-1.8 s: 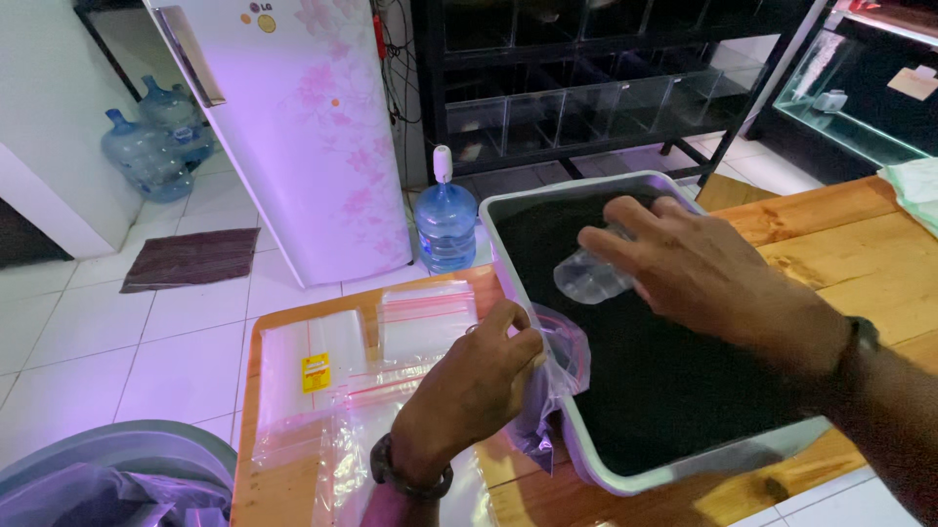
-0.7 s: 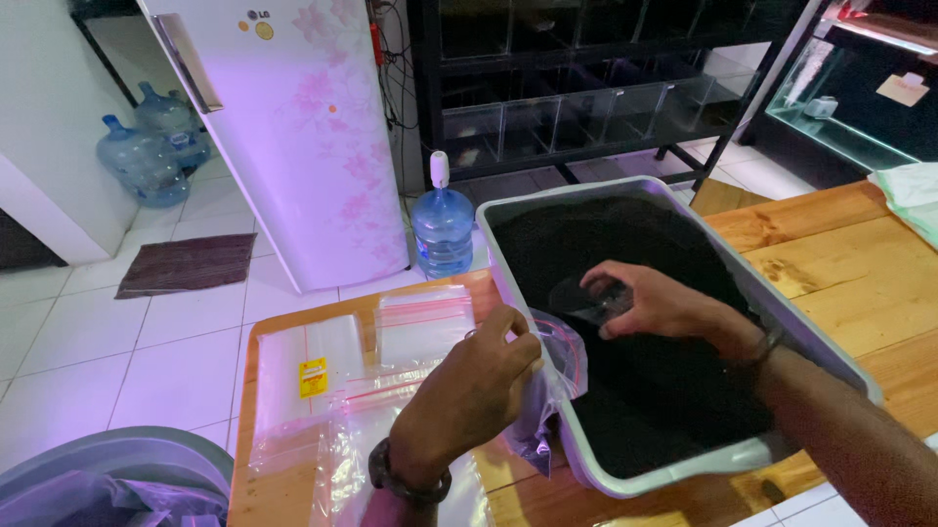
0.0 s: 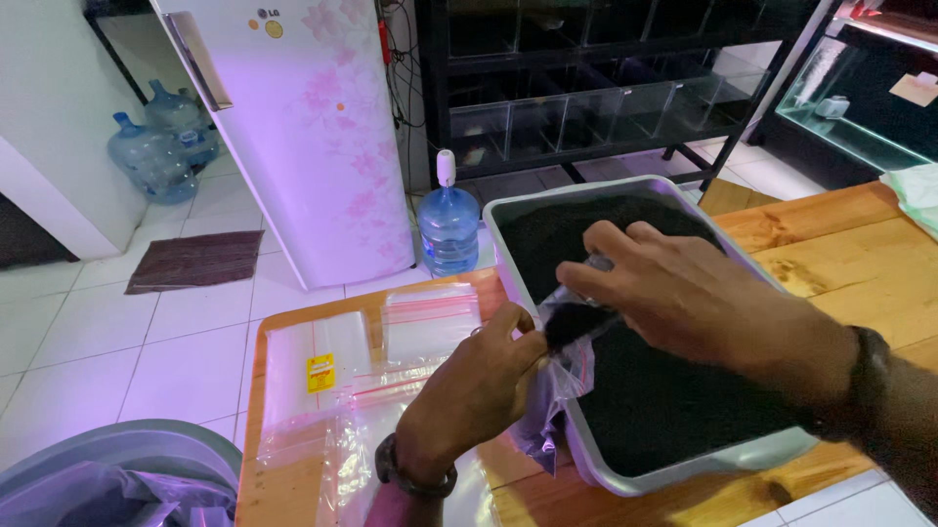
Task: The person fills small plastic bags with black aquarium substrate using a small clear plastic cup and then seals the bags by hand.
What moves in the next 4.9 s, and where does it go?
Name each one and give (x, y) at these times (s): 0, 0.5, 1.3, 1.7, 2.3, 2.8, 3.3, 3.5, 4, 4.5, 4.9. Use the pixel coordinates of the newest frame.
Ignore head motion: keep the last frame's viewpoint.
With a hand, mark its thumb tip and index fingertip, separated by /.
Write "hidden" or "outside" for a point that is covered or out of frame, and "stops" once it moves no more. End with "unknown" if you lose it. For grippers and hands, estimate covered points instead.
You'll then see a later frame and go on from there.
clear plastic cup: (579, 305) (611, 280) (613, 314) (617, 277) (616, 292) (653, 346) stops
clear zip bag with black substrate: (554, 386) (552, 387) (554, 388) (552, 389) (553, 390) (546, 391) (534, 391) (535, 397) (506, 384) (394, 449) (398, 444)
left hand: (527, 373)/(552, 359) (524, 373)/(534, 373) (524, 377)/(537, 372) (526, 373)/(536, 372) (528, 373)/(536, 372) (534, 367)/(533, 370) (507, 323)/(520, 301) (522, 324)/(520, 335) (456, 327)/(458, 336) (343, 417)/(349, 415) (334, 489)/(333, 409)
right hand: (622, 307)/(569, 290) (656, 300)/(614, 260) (629, 353)/(605, 311) (649, 318)/(608, 257) (667, 314)/(611, 264) (569, 411)/(568, 374) (572, 405)/(570, 398) (572, 401)/(570, 394) (585, 361)/(582, 351) (458, 393)/(449, 383) (413, 519)/(419, 422)

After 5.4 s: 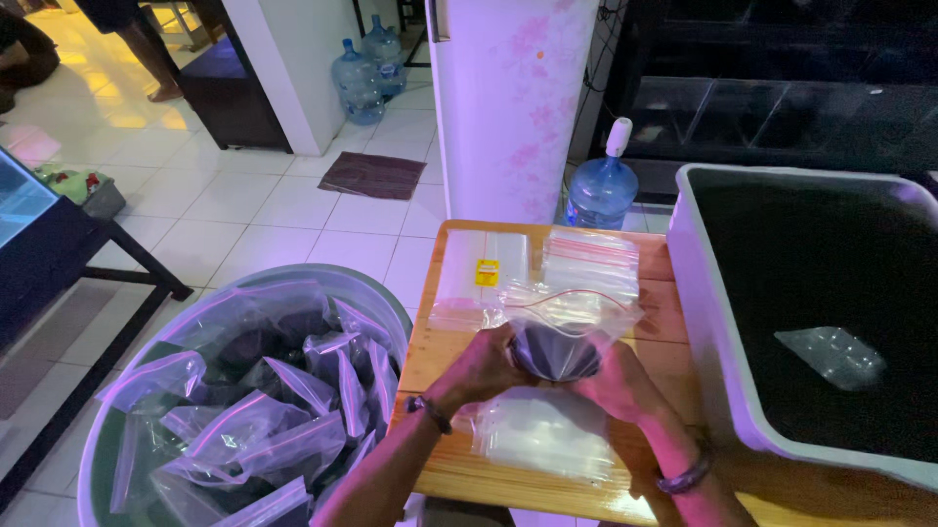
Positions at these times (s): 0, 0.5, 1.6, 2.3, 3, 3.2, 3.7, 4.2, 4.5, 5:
left hand: (544, 394)/(541, 351) (552, 389)/(546, 335) (543, 315)/(549, 311) (556, 313)/(558, 308) (563, 317)/(563, 309) (553, 318)/(554, 311) (539, 335)/(527, 291) (565, 308)/(566, 304) (556, 309)/(555, 305) (532, 326)/(537, 326)
right hand: (550, 396)/(561, 355) (556, 394)/(558, 349) (618, 315)/(604, 315) (587, 317)/(584, 299) (572, 320)/(566, 311) (570, 317)/(565, 309) (583, 316)/(577, 308) (614, 316)/(608, 307) (671, 312)/(669, 310) (611, 335)/(607, 337)

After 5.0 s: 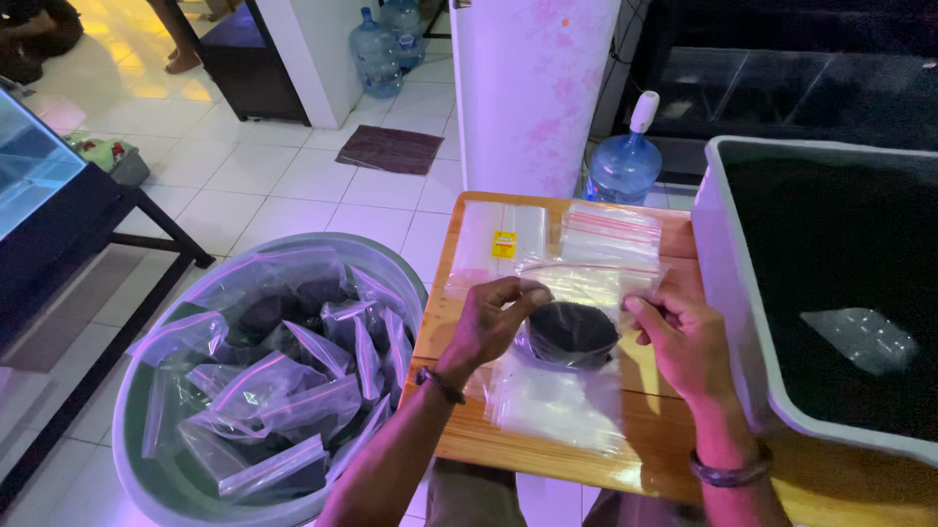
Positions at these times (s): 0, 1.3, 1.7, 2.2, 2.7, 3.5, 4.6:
clear zip bag with black substrate: (576, 318) (266, 294) (245, 301) (262, 310) (261, 307) (274, 302) (285, 293)
left hand: (550, 299)/(555, 300) (229, 303)/(226, 322) (221, 302)/(211, 328) (237, 312)/(242, 320) (241, 313)/(238, 329) (248, 313)/(247, 330) (251, 284)/(245, 282)
right hand: (632, 311)/(627, 313) (303, 261)/(304, 262) (266, 272)/(266, 276) (271, 293)/(277, 297) (274, 297)/(282, 303) (298, 289)/(301, 294) (306, 284)/(313, 285)

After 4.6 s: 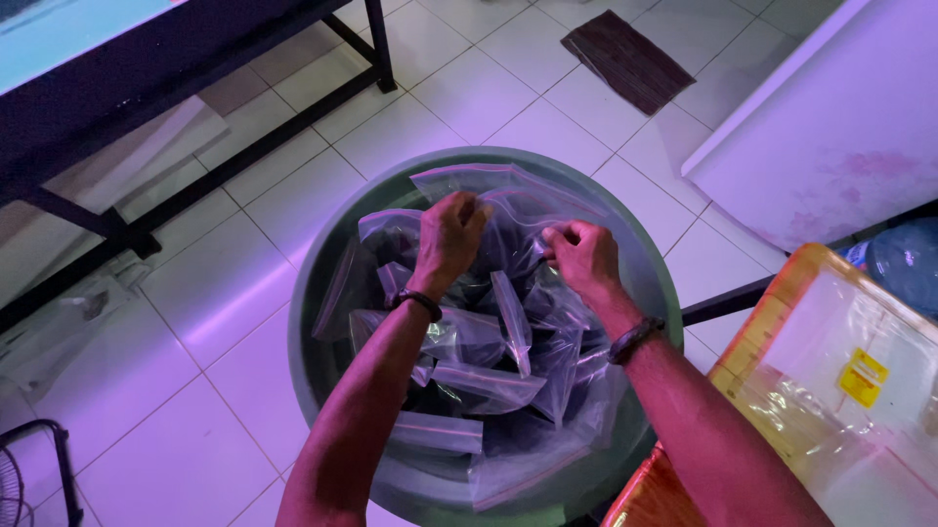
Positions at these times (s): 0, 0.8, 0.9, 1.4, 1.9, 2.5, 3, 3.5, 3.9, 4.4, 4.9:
left hand: (496, 208)/(489, 199) (738, 361)/(744, 359) (817, 423)/(826, 420) outside outside/(937, 490) (854, 497)/(864, 466) outside outside outside outside outside
right hand: (543, 233)/(544, 234) (747, 344)/(734, 337) (818, 403)/(803, 391) outside outside outside outside outside outside outside outside

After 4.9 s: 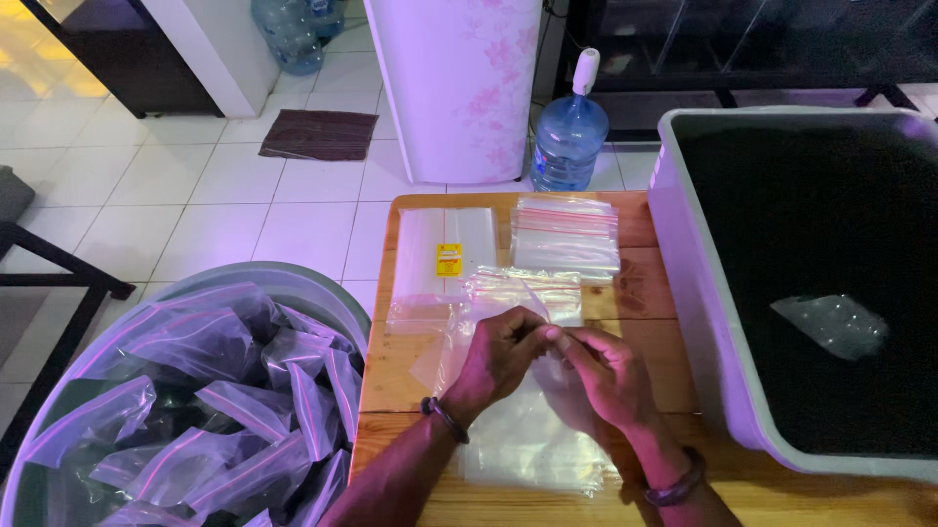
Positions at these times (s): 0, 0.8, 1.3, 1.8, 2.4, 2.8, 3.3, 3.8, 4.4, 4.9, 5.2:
clear plastic cup: (832, 325) (832, 325) (832, 325) (832, 325) (832, 325) (832, 325) (832, 325) (811, 320) (784, 333) (873, 222) (844, 246)
clear zip bag: (520, 378) (508, 367) (508, 367) (524, 367) (594, 342) (683, 329) (778, 378) (832, 346) (843, 298) (835, 284) (835, 283)
left hand: (565, 333)/(557, 343) (566, 334)/(560, 340) (568, 346)/(554, 349) (563, 342)/(546, 355) (551, 328)/(553, 317) (622, 320)/(644, 310) (717, 324)/(705, 315) (708, 310)/(689, 303) (727, 298)/(707, 297) (720, 292)/(708, 286) (722, 289)/(707, 287)
right hand: (558, 347)/(547, 350) (560, 356)/(549, 347) (562, 345)/(554, 345) (588, 324)/(585, 326) (651, 318)/(632, 303) (737, 295)/(713, 273) (792, 289)/(762, 282) (853, 343)/(829, 325) (789, 385)/(795, 330) (909, 255)/(888, 203) (843, 258)/(826, 232)

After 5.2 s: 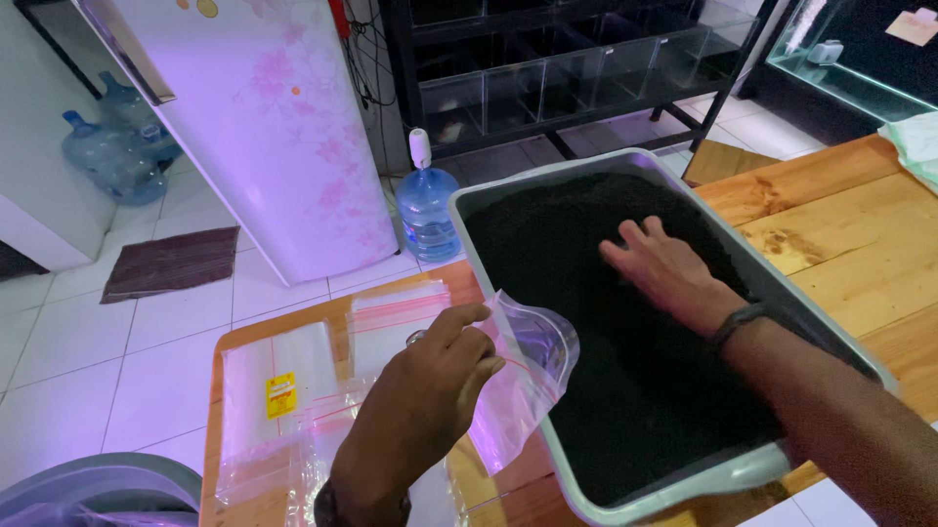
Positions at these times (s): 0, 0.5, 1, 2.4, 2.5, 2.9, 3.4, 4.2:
clear plastic cup: (627, 269) (591, 313) (614, 231) (631, 215) (642, 245) (628, 291) (607, 289) (557, 240)
clear zip bag: (522, 375) (520, 352) (508, 344) (529, 328) (527, 331) (521, 342) stops
left hand: (498, 368)/(487, 369) (487, 344)/(484, 356) (529, 291)/(528, 285) (531, 282)/(528, 284) (529, 287)/(525, 287) (527, 295)/(524, 298) (524, 293)/(522, 298) (523, 286)/(519, 287)
right hand: (630, 280)/(610, 261) (591, 339)/(575, 320) (616, 285)/(606, 218) (670, 258)/(642, 187) (671, 258)/(646, 229) (628, 309)/(610, 283) (609, 326)/(585, 288) (613, 257)/(559, 204)

